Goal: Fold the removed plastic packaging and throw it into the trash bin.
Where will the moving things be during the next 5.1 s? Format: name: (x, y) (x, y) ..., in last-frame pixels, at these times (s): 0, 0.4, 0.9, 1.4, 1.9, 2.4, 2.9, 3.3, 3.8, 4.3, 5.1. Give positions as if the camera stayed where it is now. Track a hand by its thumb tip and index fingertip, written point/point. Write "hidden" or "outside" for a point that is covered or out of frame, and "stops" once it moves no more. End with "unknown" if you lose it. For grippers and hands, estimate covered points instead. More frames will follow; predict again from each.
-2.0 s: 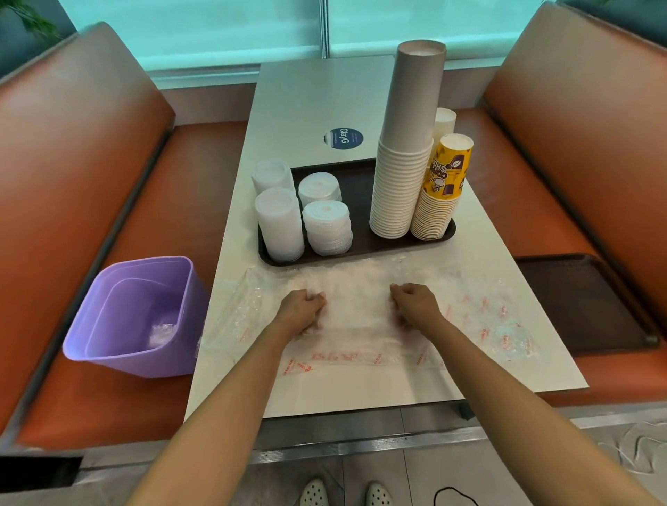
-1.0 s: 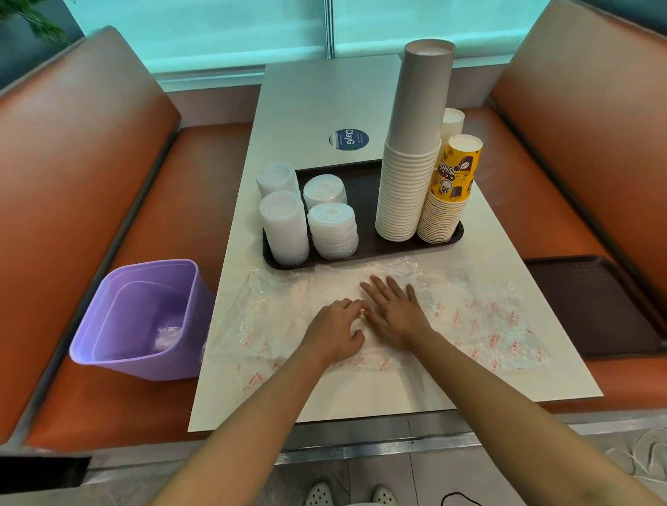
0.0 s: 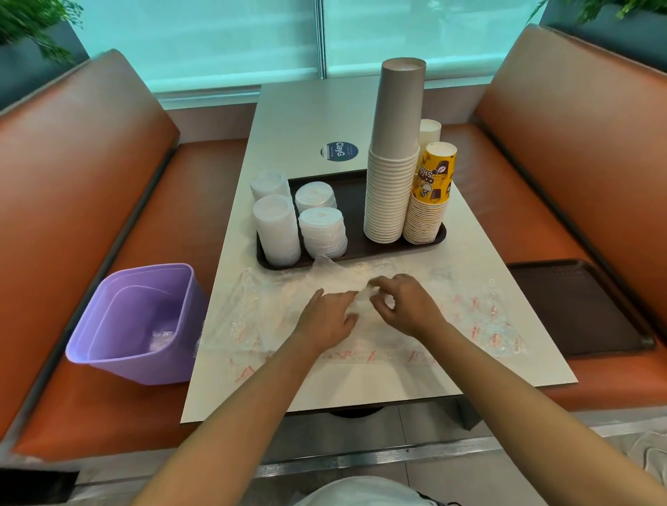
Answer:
translucent plastic sleeve: (352, 295) (346, 302) (343, 322) (331, 321) (320, 304) (318, 328) (324, 309) (326, 304) (311, 304) (317, 304) (334, 310)
left hand: (355, 312)/(355, 294) (323, 306)/(335, 298) (323, 334)/(329, 323) (317, 329)/(320, 325) (301, 303)/(300, 314) (296, 347)/(301, 335) (300, 297)/(291, 320) (302, 305)/(298, 313) (293, 309)/(295, 281) (292, 314)/(290, 284) (320, 316)/(326, 314)
right hand: (371, 298)/(369, 286) (370, 348)/(361, 292) (365, 337)/(363, 334) (344, 343)/(346, 324) (340, 304)/(345, 316) (339, 340)/(338, 335) (353, 296)/(353, 286) (359, 292)/(361, 277) (322, 322)/(311, 300) (337, 314)/(335, 294) (353, 326)/(347, 311)

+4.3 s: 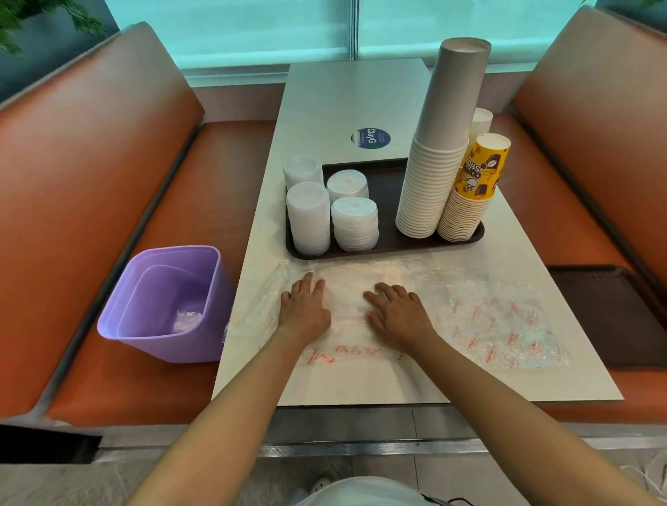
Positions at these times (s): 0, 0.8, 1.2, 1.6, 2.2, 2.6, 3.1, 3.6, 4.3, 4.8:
translucent plastic sleeve: (347, 297) (365, 305) (367, 307) (372, 292) (372, 310) (368, 306) (375, 282) (378, 271) (379, 266) (386, 260)
left hand: (321, 306)/(320, 275) (352, 311)/(357, 309) (367, 311)/(366, 307) (353, 301)/(360, 300) (355, 307)/(348, 324) (352, 297)/(344, 293) (365, 279)/(367, 282) (379, 278)/(383, 263) (363, 268)/(373, 249) (386, 278)/(386, 252)
right hand: (368, 309)/(366, 288) (383, 323)/(378, 307) (378, 324)/(376, 300) (388, 315)/(388, 279) (391, 310)/(391, 309) (387, 300)/(388, 284) (376, 291)/(369, 274) (386, 259)/(388, 273) (384, 279)/(375, 247) (386, 262)/(383, 260)

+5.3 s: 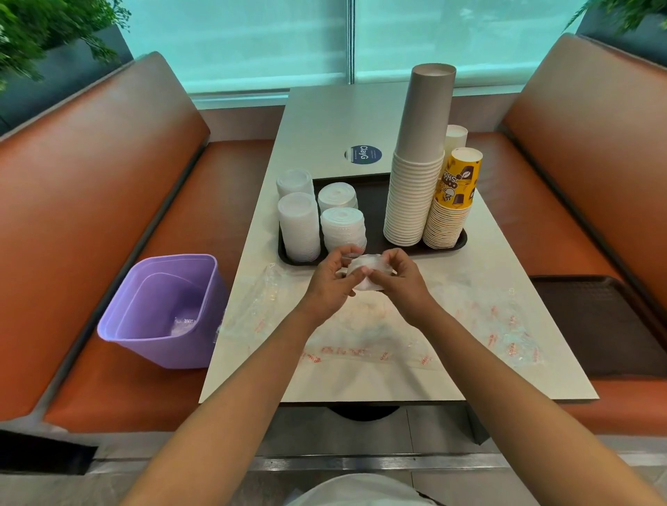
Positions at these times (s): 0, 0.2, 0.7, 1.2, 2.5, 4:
translucent plastic sleeve: (368, 271) (369, 274) (374, 277) (377, 290) (165, 288) (182, 327)
left hand: (366, 268)/(365, 254) (364, 268)/(367, 260) (374, 281)/(366, 261) (370, 285)/(365, 274) (158, 287)/(164, 289) (283, 247)/(287, 239)
right hand: (367, 274)/(376, 262) (371, 275)/(372, 256) (387, 280)/(388, 272) (387, 276)/(389, 279) (186, 290)/(206, 274) (315, 270)/(313, 258)

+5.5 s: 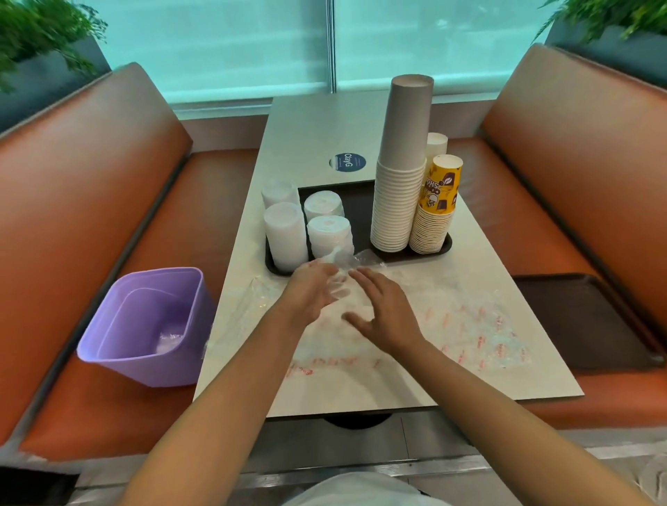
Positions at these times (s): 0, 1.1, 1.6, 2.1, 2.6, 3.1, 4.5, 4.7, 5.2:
clear plastic sleeve: (346, 273) (355, 246) (361, 269) (353, 243) (356, 235) (355, 243) (359, 225) (367, 225) (355, 240)
left hand: (337, 260)/(338, 258) (326, 262)/(328, 252) (323, 240)/(334, 230) (339, 203)/(345, 204) (349, 233)/(346, 230) (350, 241)/(349, 239) (361, 259)/(354, 248) (354, 269)/(361, 266) (335, 238)/(340, 230)
right hand: (348, 308)/(353, 273) (380, 264)/(370, 251) (425, 239)/(403, 216) (379, 220)/(377, 227) (370, 225)/(376, 202) (352, 242)/(357, 207) (388, 202)/(384, 210) (399, 202)/(392, 209) (375, 235)/(371, 224)

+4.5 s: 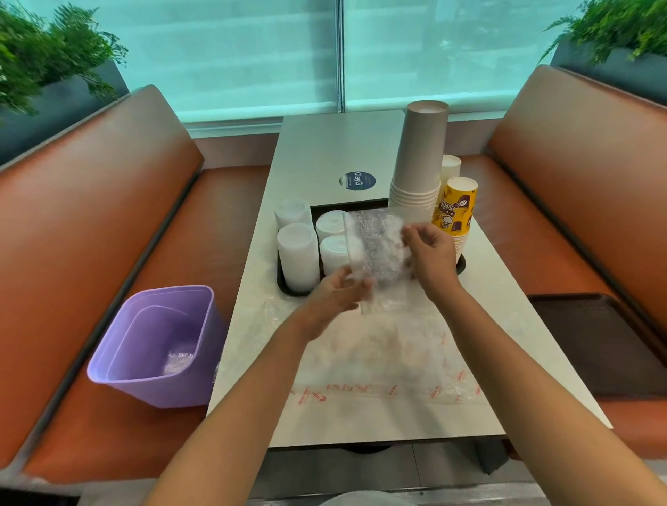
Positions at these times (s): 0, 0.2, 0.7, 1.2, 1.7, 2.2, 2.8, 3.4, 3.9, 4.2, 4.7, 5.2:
clear plastic sleeve: (376, 250) (384, 250) (372, 265) (381, 277) (377, 276) (374, 262) (391, 282) (383, 274) (378, 262) (377, 265) (381, 280) (382, 291)
left hand: (378, 284)/(369, 272) (370, 294)/(377, 291) (350, 261)/(355, 253) (346, 264)/(356, 259) (357, 273)/(348, 251) (373, 269)/(370, 259) (384, 301)/(392, 298) (377, 266)/(371, 276) (368, 252)/(367, 261) (370, 255)/(371, 261) (376, 259)/(370, 259) (391, 295)/(395, 283)
right hand: (405, 227)/(401, 235) (415, 226)/(408, 233) (391, 259)/(388, 249) (400, 278)/(395, 270) (419, 247)/(406, 236) (378, 275)/(376, 274) (394, 278)/(383, 271) (398, 259)/(381, 261) (384, 269)/(382, 264) (389, 264)/(382, 260) (395, 260)/(400, 253) (399, 275)/(398, 268)

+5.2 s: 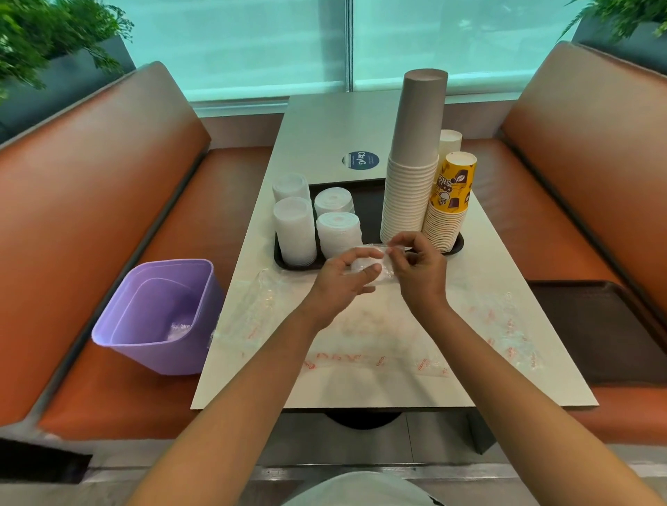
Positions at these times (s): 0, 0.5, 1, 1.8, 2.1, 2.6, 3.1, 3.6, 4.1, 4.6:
clear plastic sleeve: (373, 264) (339, 269) (192, 289) (185, 345) (182, 337) stops
wide translucent plastic sleeve: (369, 321) (369, 321) (369, 321) (369, 321) (369, 321) (369, 321) (369, 321) (369, 321) (336, 312) (359, 267)
left hand: (379, 265)/(384, 254) (331, 279)/(334, 257) (163, 289)/(168, 273) (182, 326)/(185, 325) (181, 309)/(183, 314) (223, 252)/(225, 246) (260, 304)/(248, 284) (286, 295)/(287, 269) (315, 316)/(323, 314) (287, 259)/(298, 256)
right hand: (390, 247)/(388, 240) (346, 276)/(340, 261) (187, 285)/(183, 268) (205, 320)/(212, 310) (187, 306)/(207, 284) (243, 261)/(244, 249) (365, 338)/(365, 318) (366, 331)/(362, 327) (342, 341)/(352, 318) (403, 268)/(399, 256)

